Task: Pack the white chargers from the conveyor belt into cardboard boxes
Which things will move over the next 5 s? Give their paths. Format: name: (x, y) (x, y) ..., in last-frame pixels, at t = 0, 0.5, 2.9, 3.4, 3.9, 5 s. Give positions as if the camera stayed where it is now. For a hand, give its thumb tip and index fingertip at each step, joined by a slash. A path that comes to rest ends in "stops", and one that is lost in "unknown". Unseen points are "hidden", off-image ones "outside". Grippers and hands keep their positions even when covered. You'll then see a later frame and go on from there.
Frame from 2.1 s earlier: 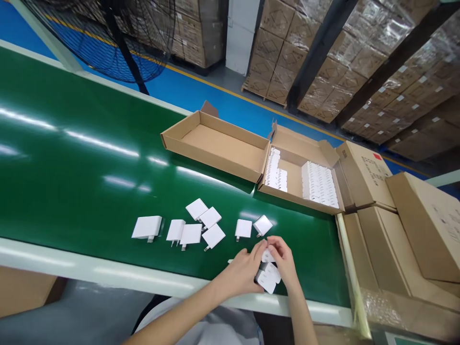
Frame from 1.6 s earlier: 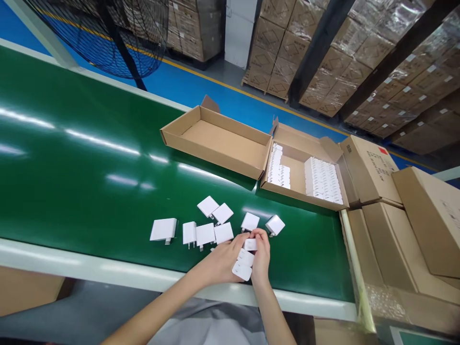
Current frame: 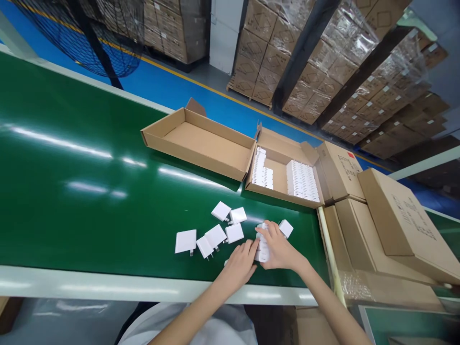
row of white chargers: (262, 243) (273, 278) (272, 159) (270, 164) (268, 160) (268, 160)
small white wiping cloth: hidden (204, 266) hidden hidden (174, 279) hidden
left hand: (249, 264)/(259, 243) (206, 262)/(212, 259) unknown
right hand: (263, 264)/(256, 230) (277, 256)/(255, 244) (268, 167)/(270, 149) (279, 151)/(278, 149) (287, 226)/(285, 212) (238, 252)/(246, 240)

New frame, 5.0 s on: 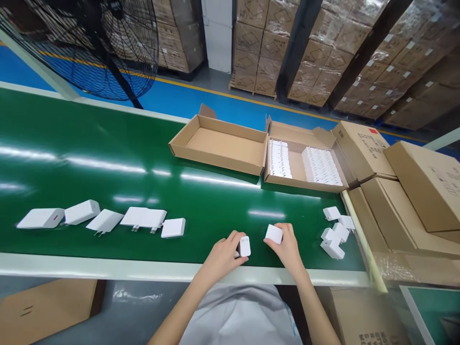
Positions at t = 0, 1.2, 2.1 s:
row of white chargers: (245, 246) (215, 252) (236, 229)
white charger: (274, 234) (213, 246) hidden
white charger: (173, 228) (207, 220) hidden
left hand: (243, 257)/(245, 238) (214, 260)/(201, 236) (241, 248)/(224, 217)
right hand: (267, 239)/(272, 227) (210, 222)/(210, 219) (236, 212)/(232, 209)

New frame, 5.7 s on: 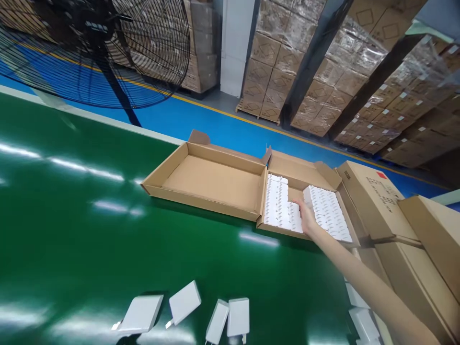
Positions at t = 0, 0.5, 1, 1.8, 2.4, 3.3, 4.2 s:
row of white chargers: (141, 313) (174, 301) (180, 315) (207, 316) (247, 339) (266, 322) outside
white charger: (185, 302) (185, 302) (198, 339) hidden hidden hidden hidden
white charger: hidden hidden (265, 338) (271, 340) (306, 329) hidden hidden

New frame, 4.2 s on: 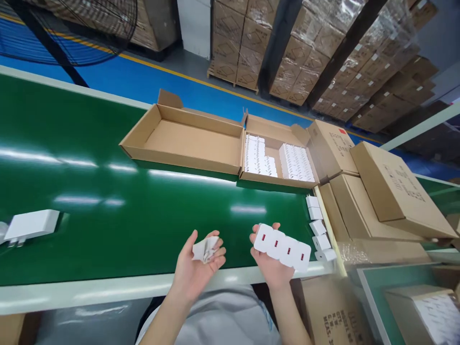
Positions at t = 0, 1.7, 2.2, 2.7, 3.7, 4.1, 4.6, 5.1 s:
row of white chargers: (282, 247) (274, 142) (269, 149) stops
row of white chargers: hidden hidden hidden hidden (174, 262) (197, 260) (186, 244) (201, 245)
small white wiping cloth: (206, 249) hidden hidden (145, 273) hidden hidden hidden hidden
white charger: hidden hidden hidden hidden (126, 227) (141, 227) (179, 229) hidden
white charger: hidden hidden hidden hidden outside outside outside (109, 230)
right hand: (286, 241)/(269, 218) (271, 149)/(274, 133) (273, 140)/(272, 137) (253, 145)/(252, 142) (177, 250)/(172, 251) (154, 227)/(130, 227) (166, 216)/(151, 219) (162, 221)/(153, 216)

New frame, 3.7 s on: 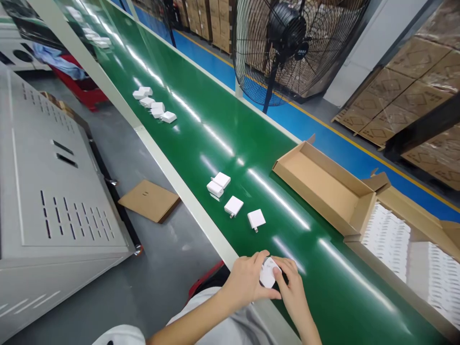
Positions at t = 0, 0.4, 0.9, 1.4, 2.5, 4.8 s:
row of white chargers: (268, 273) (282, 290) (281, 266) (291, 281) (313, 293) outside
white charger: (256, 218) (263, 226) (283, 249) hidden hidden hidden
white charger: (234, 205) (234, 205) (234, 205) (277, 229) hidden hidden
left hand: (279, 303)/(269, 258) (277, 304)/(283, 275) (279, 289)/(282, 239) (290, 298)/(296, 258) (290, 303)/(305, 281) (252, 268)/(260, 265)
right hand: (277, 268)/(270, 262) (268, 232)/(259, 221) (283, 233)/(272, 226) (276, 232)/(272, 223) (312, 323)/(312, 269) outside

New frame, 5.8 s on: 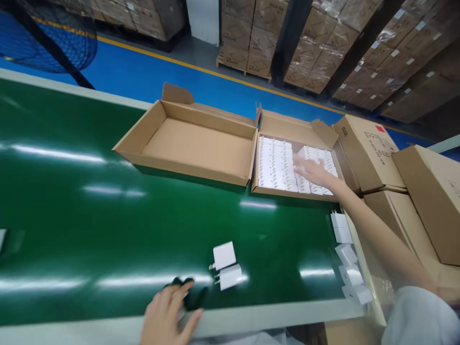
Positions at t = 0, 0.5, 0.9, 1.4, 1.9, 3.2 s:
row of white chargers: (230, 277) (237, 308) (244, 324) (276, 305) (301, 308) (208, 291)
white charger: (224, 255) (248, 246) (243, 287) (268, 281) hidden hidden
white charger: hidden (369, 306) (369, 306) (361, 292) (285, 273) hidden
left hand: (210, 306)/(202, 282) (231, 291)/(232, 281) (238, 295)/(229, 278) (260, 299)/(263, 276) (280, 312)/(289, 262) (227, 278)/(207, 243)
right hand: (296, 168)/(293, 155) (248, 250)/(237, 240) (242, 280)/(242, 281) (356, 292)/(363, 292) (327, 283)/(323, 265) (232, 236)/(218, 231)

